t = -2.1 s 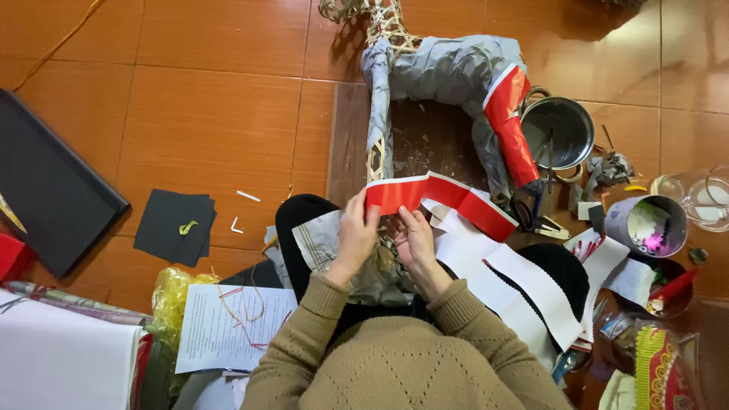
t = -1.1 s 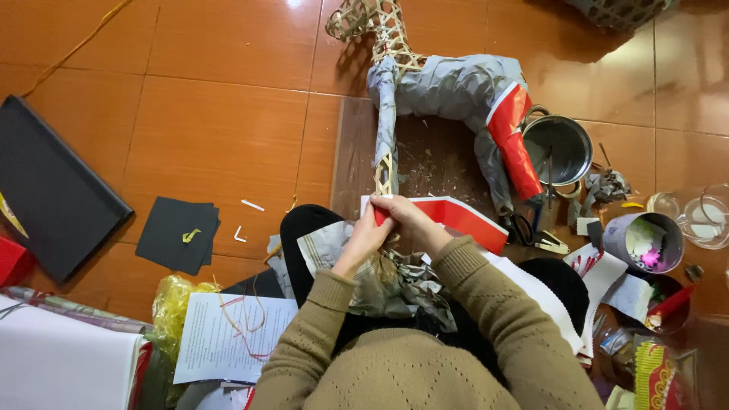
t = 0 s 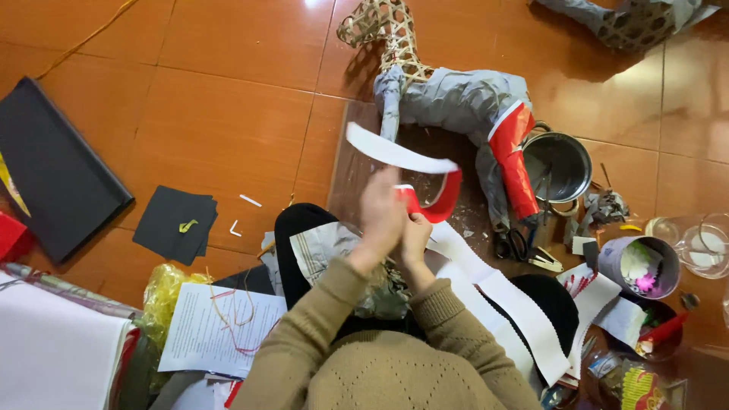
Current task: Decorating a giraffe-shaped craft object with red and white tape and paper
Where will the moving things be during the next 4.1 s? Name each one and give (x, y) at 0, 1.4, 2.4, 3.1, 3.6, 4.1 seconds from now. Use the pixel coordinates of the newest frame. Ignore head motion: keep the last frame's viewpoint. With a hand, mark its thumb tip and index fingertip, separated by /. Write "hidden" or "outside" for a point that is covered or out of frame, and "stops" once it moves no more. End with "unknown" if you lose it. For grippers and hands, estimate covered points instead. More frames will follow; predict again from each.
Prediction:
red and white paper strip: (439, 188) (386, 184) (411, 185) (381, 206) (375, 191) (409, 164)
left hand: (398, 190)/(389, 166) (362, 187)/(325, 162) (389, 194)/(371, 177) (399, 190)/(383, 169) (356, 155)/(329, 126) (390, 162)/(364, 140)
right hand: (396, 205)/(399, 220) (368, 193)/(376, 191) (450, 181)/(450, 181) (372, 170)/(376, 181) (372, 166)/(377, 177) (397, 170)/(397, 184)

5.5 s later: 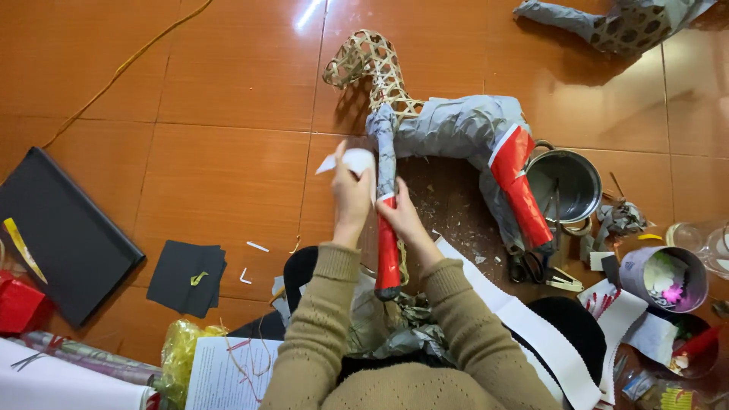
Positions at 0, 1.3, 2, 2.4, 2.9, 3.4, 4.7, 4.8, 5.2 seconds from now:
red and white paper strip: (386, 222) (394, 237) (393, 233) (394, 237) (387, 242) (392, 235) (395, 238) (394, 237) (394, 225)
thin glue stick: (557, 205) (557, 205) (563, 205) (566, 204) (536, 206) (562, 178) (410, 178) (439, 173) (495, 197)
left hand: (368, 172)/(343, 141) (400, 199)/(374, 173) (378, 173)/(367, 150) (386, 173)/(380, 154) (382, 174)/(382, 158) (379, 166)/(378, 155) (383, 194)/(371, 156) (381, 192)/(370, 153) (380, 163)/(366, 146)
right hand: (375, 203)/(397, 178) (376, 178)/(377, 184) (570, 207)/(568, 206) (570, 227)/(568, 219) (549, 226)/(543, 222) (577, 208)/(567, 201) (431, 200)/(423, 191) (455, 193)/(446, 180) (599, 241)/(593, 238)

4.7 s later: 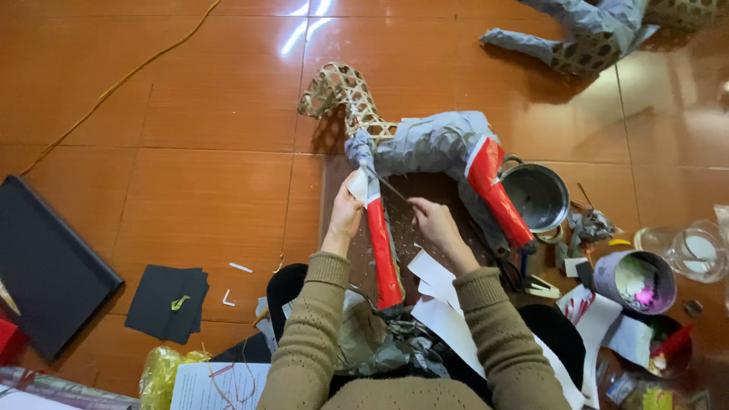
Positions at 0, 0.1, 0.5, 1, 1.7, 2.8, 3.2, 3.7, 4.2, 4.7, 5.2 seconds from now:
bamboo and paper giraffe figure: (412, 146) (413, 144) (412, 144) (411, 143) (409, 141) (414, 141) (419, 141) (415, 131) (397, 113) (360, 155) (360, 155)
red and white paper strip: (382, 248) (381, 248) (379, 235) (382, 239) (384, 246) (387, 250) (388, 240) (378, 180) (433, 232) (402, 252) (402, 252)
thin glue stick: (393, 189) (420, 184) (474, 205) (537, 230) stops
left hand: (369, 207)/(355, 171) (367, 204)/(355, 168) (364, 176)/(350, 160) (348, 176)/(352, 165) (380, 189)/(368, 186) (369, 192)/(363, 183) (358, 197)/(355, 193) (355, 238)/(364, 229) (387, 264)/(381, 244) (339, 247)/(324, 229) (216, 342)/(215, 344)
right hand: (414, 210)/(406, 201) (436, 202)/(427, 190) (575, 243)/(569, 241) (370, 186)/(381, 184) (380, 184)/(380, 189) (363, 166)/(364, 183) (407, 188)/(386, 193) (370, 193)/(367, 182) (492, 282)/(497, 269) (464, 304)/(465, 304) (423, 319)/(423, 314)

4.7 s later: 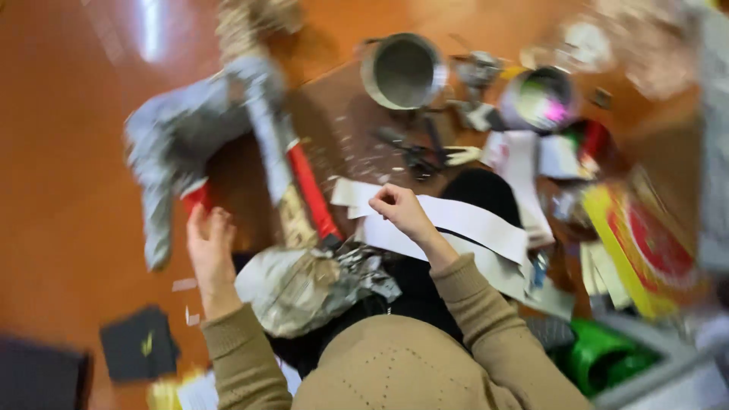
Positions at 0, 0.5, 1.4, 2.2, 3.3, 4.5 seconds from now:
black paper square: (138, 346) (138, 346) (122, 356) (190, 337) (291, 267) (310, 282)
stack of black paper squares: (140, 347) (140, 347) (140, 347) (162, 341) stops
small yellow paper scrap: (147, 344) (147, 344) (147, 344) (189, 327) (119, 351) (119, 351)
left hand: (221, 216)/(201, 207) (192, 358)/(192, 360) (174, 344)/(179, 344) (216, 323)/(218, 342) (298, 315)/(303, 316) (296, 303)/(306, 259)
right hand: (371, 203)/(373, 203) (346, 237)/(345, 232) (347, 230)/(355, 223) (337, 261)/(335, 254) (315, 260)/(325, 249) (338, 255)/(335, 251)

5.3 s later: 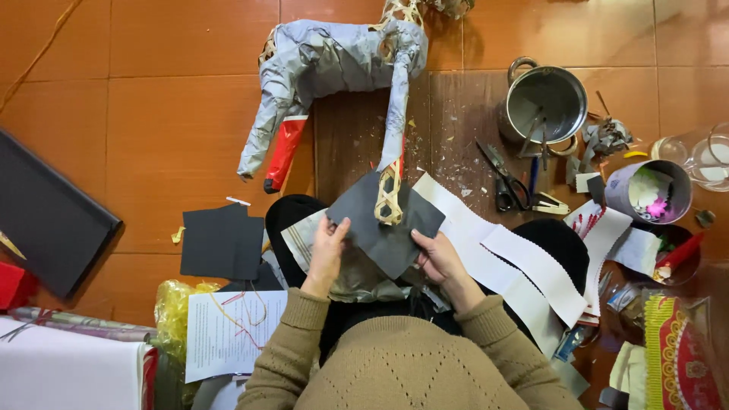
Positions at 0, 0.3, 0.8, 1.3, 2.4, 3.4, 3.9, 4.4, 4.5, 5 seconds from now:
bamboo and paper giraffe figure: (345, 61) (345, 61) (345, 61) (340, 60) (346, 65) (349, 61) (342, 52) (339, 46) (340, 43) (345, 44)
red and white paper strip: (469, 230) (469, 230) (469, 230) (469, 230) (469, 230) (469, 230) (490, 233) (500, 143) (516, 147) (557, 220)
black paper square: (385, 228) (384, 224) (374, 203) (382, 200) (400, 208) (392, 203) (386, 188) (382, 184) (382, 184) (392, 183)
left hand: (348, 222)/(342, 213) (354, 210)/(371, 210) (356, 210)/(376, 207) (388, 195)/(381, 194) (405, 191)/(387, 171) (404, 188)/(391, 177) (394, 179)/(384, 174) (390, 180)/(381, 177) (391, 181)/(382, 176) (396, 181)/(387, 175)
right hand: (408, 229)/(411, 222) (419, 238)/(432, 215) (396, 204)/(397, 204) (392, 194)/(395, 196) (397, 207)/(407, 211) (415, 178)/(415, 174) (429, 181)/(434, 180) (511, 104)/(515, 103) (533, 87)/(537, 95) (508, 97)/(504, 99)

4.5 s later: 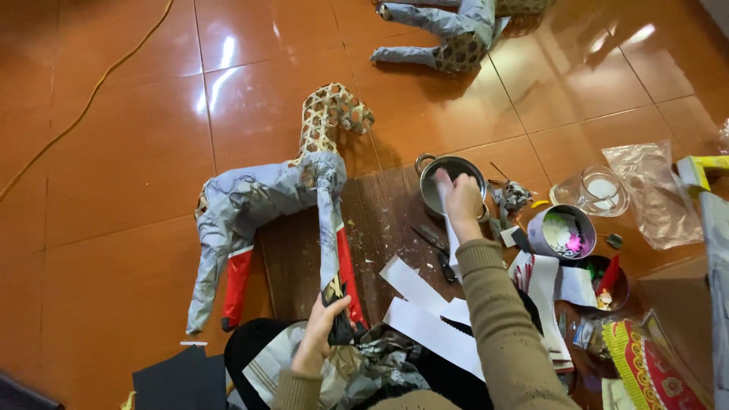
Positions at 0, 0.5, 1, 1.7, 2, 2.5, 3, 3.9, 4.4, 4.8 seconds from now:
bamboo and paper giraffe figure: (276, 190) (281, 190) (280, 197) (278, 202) (278, 202) (278, 202) (278, 202) (282, 201) (282, 204) (279, 209)
red and white paper strip: (452, 233) (510, 286) (523, 294) (401, 318) (399, 313) (403, 307) (412, 309) (411, 299) (408, 311) (351, 314)
black paper square: (339, 319) (349, 313) (351, 327) (356, 357) stops
left hand: (350, 298)/(341, 293) (355, 297)/(346, 291) (356, 296)/(349, 289) (293, 307)/(315, 304) (329, 313)/(331, 315) (331, 313)/(330, 319) (339, 323)/(337, 302) (369, 315)/(347, 294) (352, 317)/(346, 298) (326, 316)/(294, 300)
right hand: (449, 182)/(455, 187) (433, 188)/(431, 189) (429, 196)/(424, 195) (348, 328)/(329, 319) (354, 342)/(337, 331) (375, 308)/(379, 305) (376, 307)/(376, 329) (345, 308)/(353, 293) (341, 305)/(347, 302) (341, 309)/(351, 290)

